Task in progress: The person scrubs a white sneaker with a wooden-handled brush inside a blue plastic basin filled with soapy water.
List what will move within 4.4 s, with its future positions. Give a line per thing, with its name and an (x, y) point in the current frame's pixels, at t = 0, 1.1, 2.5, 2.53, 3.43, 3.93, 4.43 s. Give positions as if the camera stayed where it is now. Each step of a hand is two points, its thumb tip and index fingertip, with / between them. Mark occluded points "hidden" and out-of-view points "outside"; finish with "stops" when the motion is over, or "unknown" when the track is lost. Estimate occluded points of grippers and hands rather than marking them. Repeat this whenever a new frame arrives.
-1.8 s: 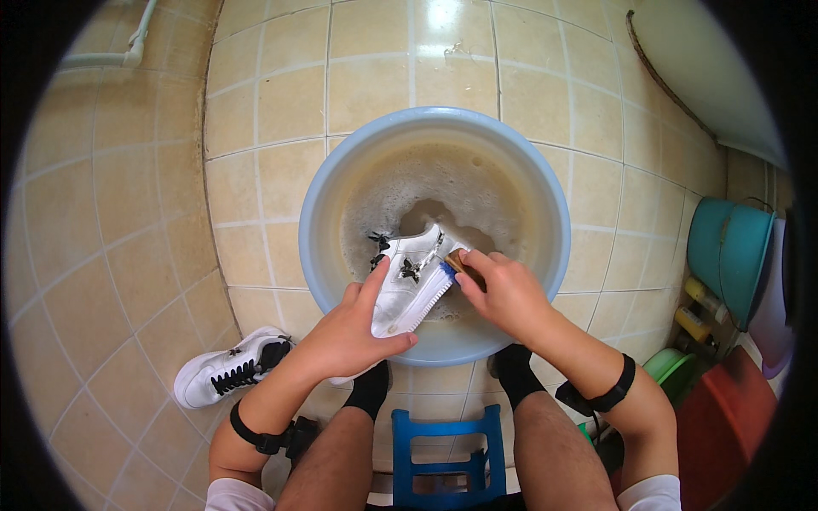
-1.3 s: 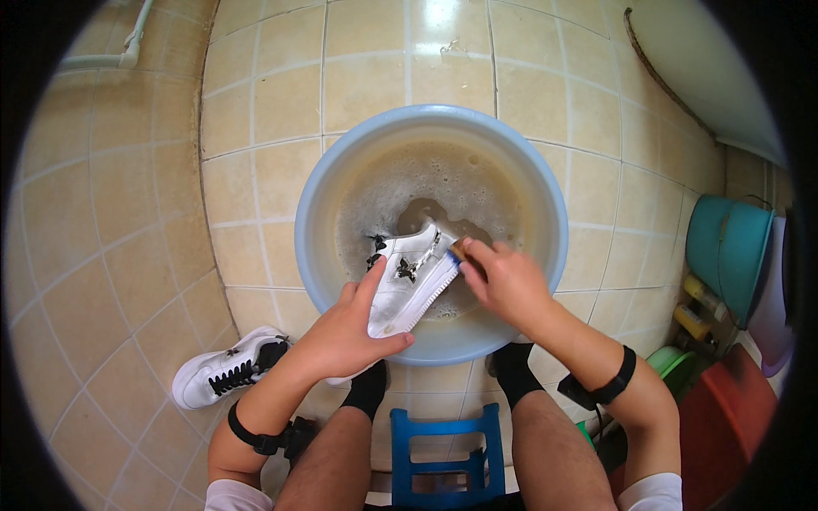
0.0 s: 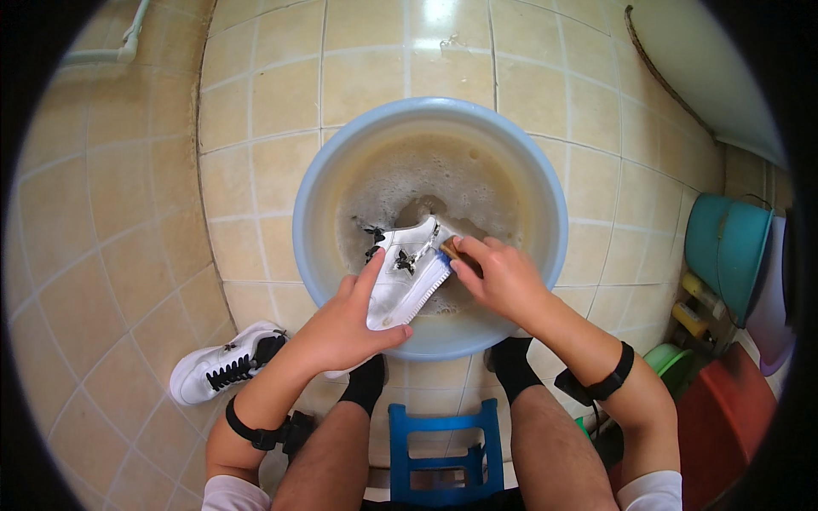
wooden brush with blue bristles: (465, 259) (429, 282) (442, 277) (436, 282) (439, 301) (427, 325) (420, 329)
left hand: (413, 348)/(382, 260) (413, 344)/(382, 258) (415, 346)/(382, 264) (414, 346)/(382, 265) (417, 349)/(383, 264) (411, 374)/(385, 271) (405, 369)/(384, 270)
right hand: (463, 272)/(463, 252) (435, 295)/(433, 261) (449, 296)/(445, 265) (446, 303)/(440, 272) (449, 330)/(439, 297) (439, 350)/(425, 316) (437, 349)/(423, 318)

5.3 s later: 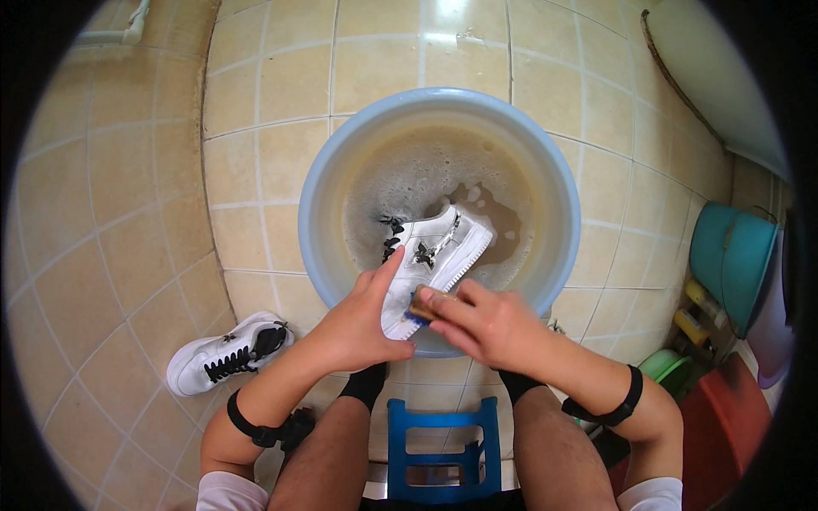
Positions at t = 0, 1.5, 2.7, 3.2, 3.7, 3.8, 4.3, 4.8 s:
wooden brush with blue bristles: (432, 309) (441, 285) (476, 235) (512, 226) (493, 208) (481, 221) (494, 215) (477, 255)
left hand: (413, 362)/(402, 258) (401, 350)/(391, 257) (399, 336)/(391, 250) (404, 337)/(385, 247) (390, 377)/(370, 273) (393, 377)/(373, 273) (394, 381)/(382, 277) (384, 380)/(372, 276)
right hand: (443, 340)/(429, 306) (442, 303)/(443, 271) (468, 256)/(467, 227) (496, 193)/(502, 197) (491, 214)/(500, 188) (476, 235)/(483, 201) (487, 234)/(496, 199) (475, 276)/(460, 229)

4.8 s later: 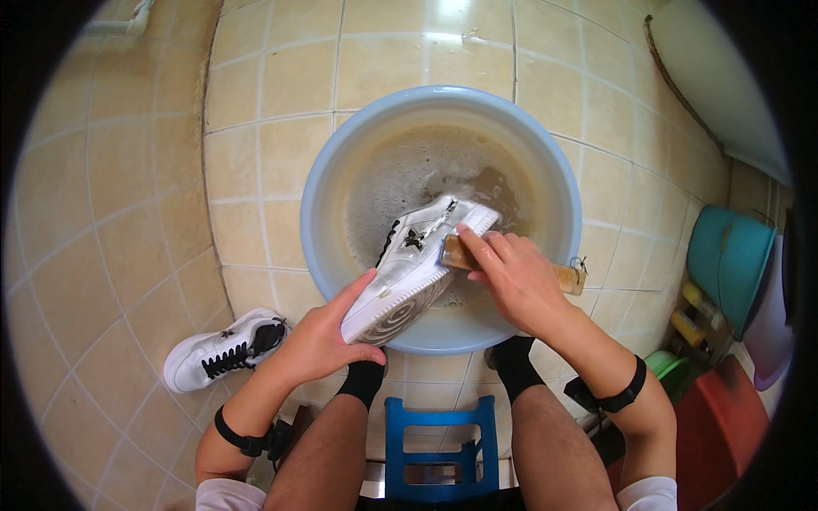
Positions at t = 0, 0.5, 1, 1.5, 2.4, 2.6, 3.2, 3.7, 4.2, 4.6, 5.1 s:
white sneaker with black laces: (412, 270) (405, 281) (399, 283) (398, 281) (398, 277) (399, 276) (400, 287) (408, 280) (399, 277) (408, 276) (406, 275)
wooden brush with blue bristles: (481, 259) (446, 301) (445, 297) (442, 300) (437, 306) (434, 303) (440, 305) (419, 328) (442, 294) (418, 320) (412, 324)
right hand: (477, 280)/(465, 234) (447, 333)/(420, 302) (452, 325)/(422, 296) (451, 326)/(426, 290) (436, 337)/(420, 301) (433, 333)/(421, 297) (443, 334)/(427, 298) (430, 356)/(407, 320) (446, 323)/(427, 289) (430, 349)/(406, 310) (421, 353)/(406, 307)

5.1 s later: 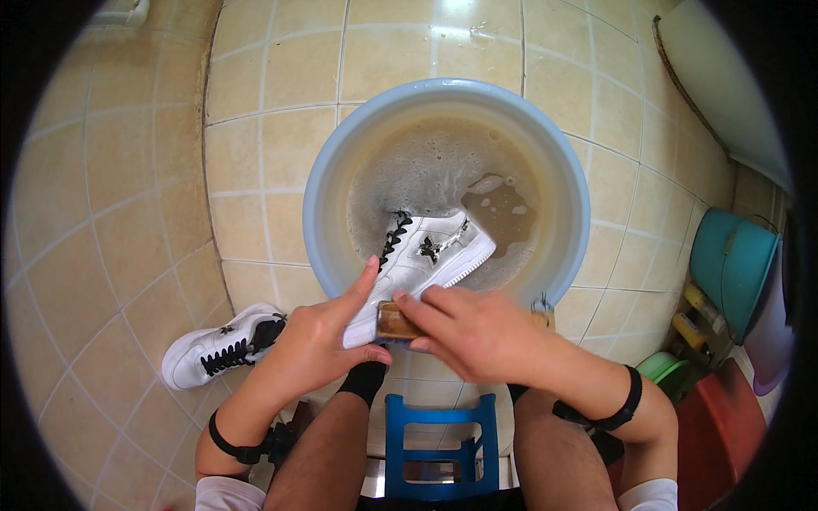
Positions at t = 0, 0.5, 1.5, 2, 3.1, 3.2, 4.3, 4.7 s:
white sneaker with black laces: (413, 270) (408, 267) (404, 268) (412, 268) (411, 274) (411, 275) (399, 280) (406, 282)
wooden brush with blue bristles: (418, 321) (456, 262) (442, 263) (465, 245) (480, 251) (478, 252) (453, 297) (463, 293)
left hand: (395, 379)/(382, 267) (387, 363)/(380, 285) (387, 347)/(380, 284) (392, 355)/(380, 294) (435, 316)/(396, 251) (431, 317)/(395, 256) (423, 330)/(381, 251) (430, 336)/(385, 251)
right hand: (427, 351)/(412, 303) (456, 288)/(456, 251) (443, 293)/(442, 257) (469, 272)/(467, 239) (483, 281)/(482, 251) (482, 279)/(481, 249) (455, 321)/(444, 293) (472, 312)/(460, 286)

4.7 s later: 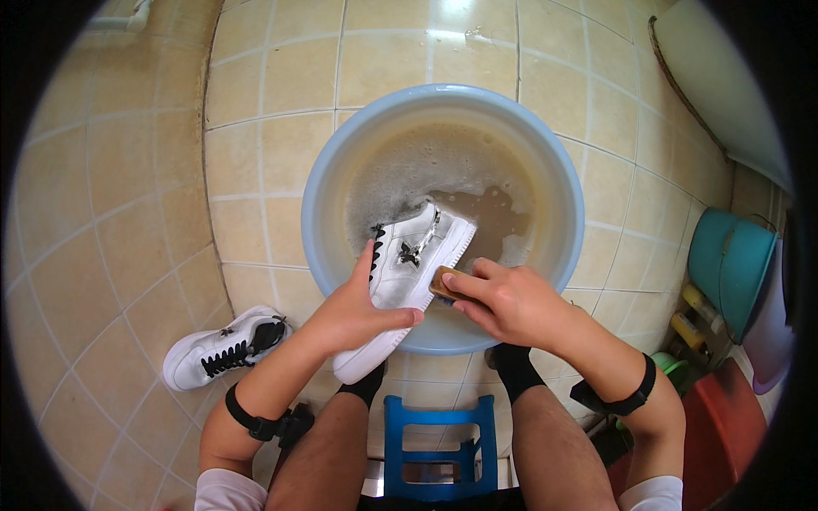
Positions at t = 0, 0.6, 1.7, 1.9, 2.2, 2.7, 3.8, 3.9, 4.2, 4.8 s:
wooden brush with blue bristles: (460, 290) (465, 297) (476, 255) (477, 247) (461, 255) (471, 232) (489, 221) (487, 222) (461, 282) (470, 294)
left hand: (427, 334)/(382, 250) (435, 332)/(379, 246) (435, 330)/(375, 243) (438, 318)/(377, 244) (397, 269)/(374, 250) (440, 317)/(377, 246) (435, 293)/(389, 250) (435, 290)/(389, 250) (407, 255)/(388, 249) (411, 294)/(369, 228)
right hand: (469, 310)/(456, 283) (464, 321)/(451, 299) (481, 282)/(473, 255) (479, 277)/(475, 252) (460, 276)/(456, 249) (471, 257)/(469, 228) (485, 233)/(490, 215) (485, 233)/(490, 215) (459, 303)/(458, 275) (469, 320)/(467, 287)

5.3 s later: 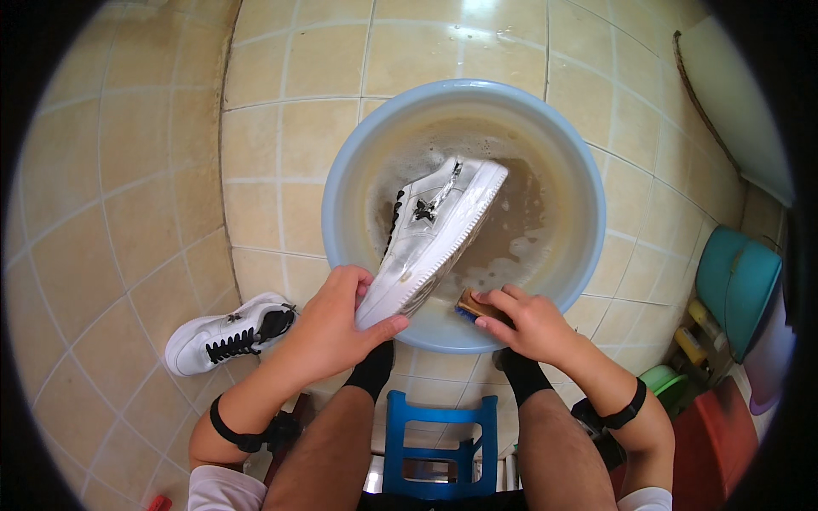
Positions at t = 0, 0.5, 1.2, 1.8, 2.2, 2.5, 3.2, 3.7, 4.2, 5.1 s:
white sneaker with black laces: (431, 239) (452, 233) (451, 252) (418, 258) (412, 255) (415, 250) (391, 260) (384, 235) (375, 242) (394, 252)
wooden brush with blue bristles: (488, 309) (502, 288) (502, 296) (496, 282) (500, 281) (487, 297) (506, 226) (439, 275) (432, 259) (505, 224)
left hand: (406, 334)/(371, 287) (411, 355)/(396, 316) (388, 344)/(410, 343) (405, 360)/(368, 259) (387, 325)/(382, 255) (382, 314)/(374, 269) (343, 317)/(356, 278) (338, 252)/(359, 221) (334, 259)/(354, 227) (341, 281)/(360, 246)
right hand: (485, 333)/(483, 306) (498, 312)/(495, 277) (503, 324)/(504, 281) (486, 310)/(494, 259) (490, 312)/(500, 258) (486, 328)/(478, 278) (496, 210)/(511, 200) (449, 305)/(426, 263) (431, 307)/(403, 271) (493, 213)/(507, 196)

